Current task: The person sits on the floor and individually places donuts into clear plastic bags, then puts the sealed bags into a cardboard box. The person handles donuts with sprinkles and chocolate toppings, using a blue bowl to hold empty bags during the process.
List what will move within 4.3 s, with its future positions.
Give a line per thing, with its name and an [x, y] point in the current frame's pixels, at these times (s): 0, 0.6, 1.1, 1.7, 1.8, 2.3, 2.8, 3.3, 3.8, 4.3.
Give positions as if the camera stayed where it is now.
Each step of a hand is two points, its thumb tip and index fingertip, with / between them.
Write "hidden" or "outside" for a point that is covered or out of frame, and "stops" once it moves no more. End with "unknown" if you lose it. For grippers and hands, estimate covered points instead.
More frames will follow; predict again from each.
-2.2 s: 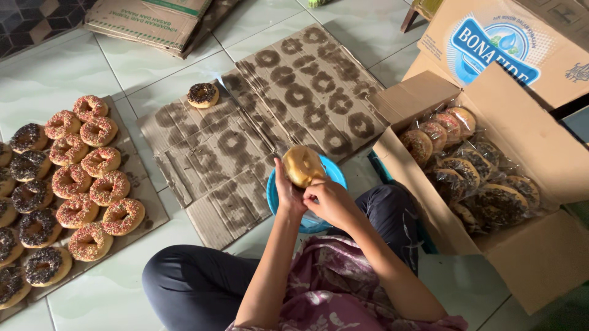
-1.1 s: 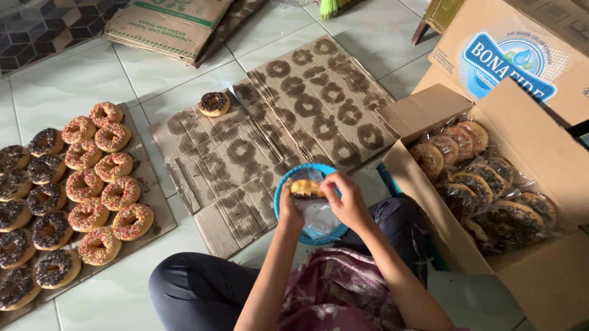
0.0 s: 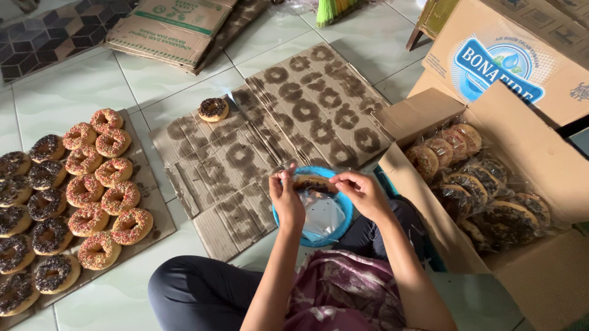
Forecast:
chocolate donut in clear bag: [315, 185] [331, 192] [334, 194] [337, 181] [352, 177] [533, 205] [502, 218] [517, 217] stops
left hand: [283, 174]/[287, 176] [295, 169]/[293, 176] [300, 173]/[316, 171] [300, 169]/[305, 166] [305, 174]/[303, 165] [315, 175]/[316, 189] [304, 181]/[310, 191] [308, 173]/[306, 171] [266, 193]/[252, 205] [274, 191]/[274, 184]
right hand: [338, 185]/[333, 182] [355, 169]/[358, 172] [350, 162]/[357, 153] [334, 191]/[339, 178] [344, 185]/[351, 173] [519, 202]/[550, 188] [490, 220]/[489, 215] [451, 183]/[459, 173] [304, 197]/[323, 185] [323, 190]/[322, 184]

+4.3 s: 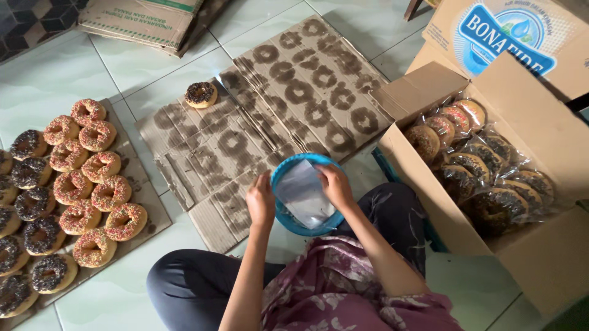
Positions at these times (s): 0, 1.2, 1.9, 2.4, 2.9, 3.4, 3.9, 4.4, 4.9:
clear plastic bag: [302, 188] [321, 198] [318, 200] [303, 198] [295, 192] [303, 197] [301, 190] [292, 181] [264, 178]
left hand: [269, 180]/[268, 172] [313, 170]/[313, 174] [303, 169]/[308, 170] [314, 193]/[323, 181] [278, 197]/[299, 179] [275, 175]/[300, 166] [280, 163]/[284, 161] [267, 168]/[277, 171] [243, 165]/[255, 167]
right hand: [319, 176]/[318, 171] [333, 181]/[331, 184] [307, 181]/[307, 184] [329, 189]/[306, 197] [333, 195]/[283, 197] [307, 210]/[307, 168] [302, 217]/[305, 209] [353, 170]/[354, 170] [347, 155]/[354, 136]

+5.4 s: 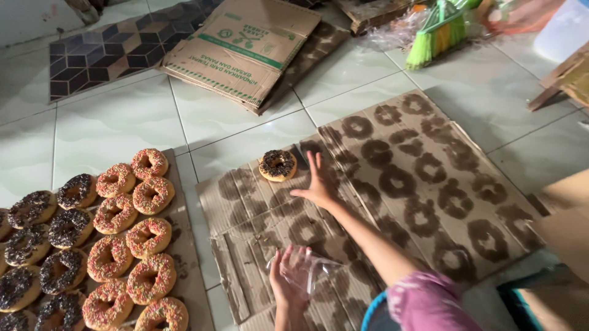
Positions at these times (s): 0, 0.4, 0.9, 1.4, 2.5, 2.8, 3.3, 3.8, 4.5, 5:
chocolate sprinkle donut: [277, 165] [291, 176] [389, 278] [405, 313] [422, 327] outside outside [391, 329] outside outside
clear plastic bag: [305, 269] [303, 271] [319, 263] [409, 326] outside outside outside outside outside outside
left hand: [278, 254]/[293, 246] [275, 256]/[292, 248] [286, 257]/[298, 255] [377, 303]/[356, 268] outside/[419, 308] [382, 315]/[405, 296] outside/[417, 307] [350, 324]/[388, 298] [378, 320]/[385, 315] [407, 325]/[410, 326]
right hand: [292, 194]/[309, 151] [294, 184]/[318, 153] [413, 300]/[418, 247] outside/[473, 314] outside outside outside outside outside outside

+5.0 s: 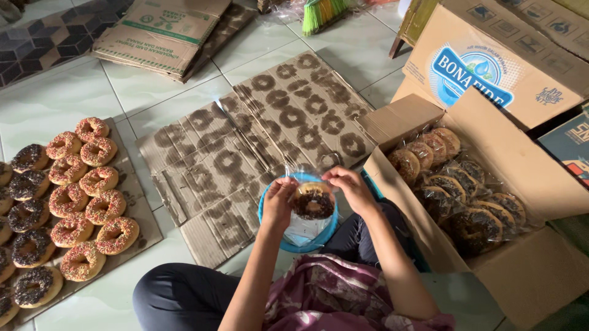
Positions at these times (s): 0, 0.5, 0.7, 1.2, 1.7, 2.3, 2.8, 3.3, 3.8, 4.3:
chocolate sprinkle donut: [313, 201] [309, 191] [314, 191] [337, 200] [374, 187] [469, 220] [457, 223] [463, 231] stops
clear plastic bag: [311, 196] [310, 187] [315, 187] [338, 196] [374, 187] [468, 218] [457, 223] [464, 230] stops
left hand: [286, 181]/[289, 181] [289, 178]/[286, 180] [289, 179]/[288, 179] [326, 182]/[330, 176] [342, 176]/[351, 175] [329, 179]/[338, 178] [333, 179]/[342, 179] [372, 153]/[362, 148] [367, 160]/[357, 149] [373, 158]/[361, 159]
right hand: [331, 181]/[325, 182] [336, 182]/[329, 173] [342, 174]/[340, 175] [354, 164]/[366, 151] [374, 192]/[374, 182] [463, 225]/[473, 204] [445, 232]/[445, 212] [547, 222]/[574, 222] [544, 219]/[572, 216] [386, 217]/[391, 207]

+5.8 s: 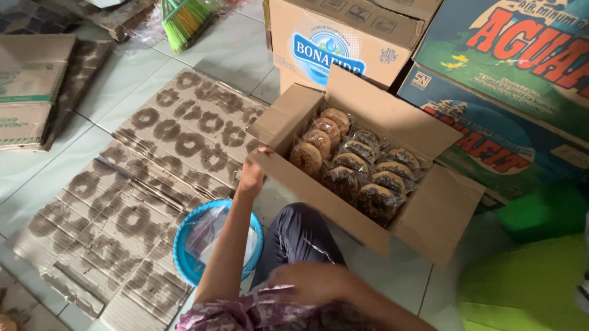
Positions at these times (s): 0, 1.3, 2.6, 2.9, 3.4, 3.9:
cardboard box of bagged donuts: [354, 165] [349, 181] [349, 180] [340, 180] [353, 174] [342, 176]
left hand: [266, 158]/[268, 150] [339, 135]/[325, 117] [311, 105]/[311, 98] [340, 147]/[333, 125] [420, 196]/[427, 165] [423, 137]/[409, 141]
right hand: [276, 300]/[270, 289] [331, 118]/[312, 103] [328, 141]/[317, 134] [364, 155]/[366, 138] [467, 179]/[476, 158] [443, 168]/[436, 153]

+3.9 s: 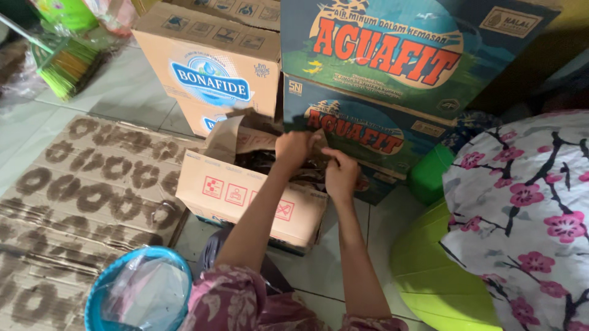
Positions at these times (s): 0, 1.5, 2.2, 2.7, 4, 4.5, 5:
cardboard box of bagged donuts: [258, 184] [254, 177] [227, 169] stops
blue plastic bowl: [139, 296] [139, 296] [139, 296] [152, 287] [126, 316] stops
creased grease-stained cardboard sheet: [37, 294] [37, 294] [37, 294] [37, 294] outside outside outside
cardboard sheet with ring stains: [97, 184] [97, 184] [97, 184] [97, 184] [133, 170] [121, 135] [108, 72]
left hand: [320, 136]/[311, 142] [219, 171]/[189, 157] [250, 208]/[231, 199] [116, 278]/[111, 264] outside outside outside
right hand: [336, 161]/[328, 149] [221, 131]/[222, 116] [237, 81]/[249, 36] [168, 175]/[169, 169] [180, 150]/[196, 146] [186, 130]/[192, 125] [179, 124]/[185, 114]

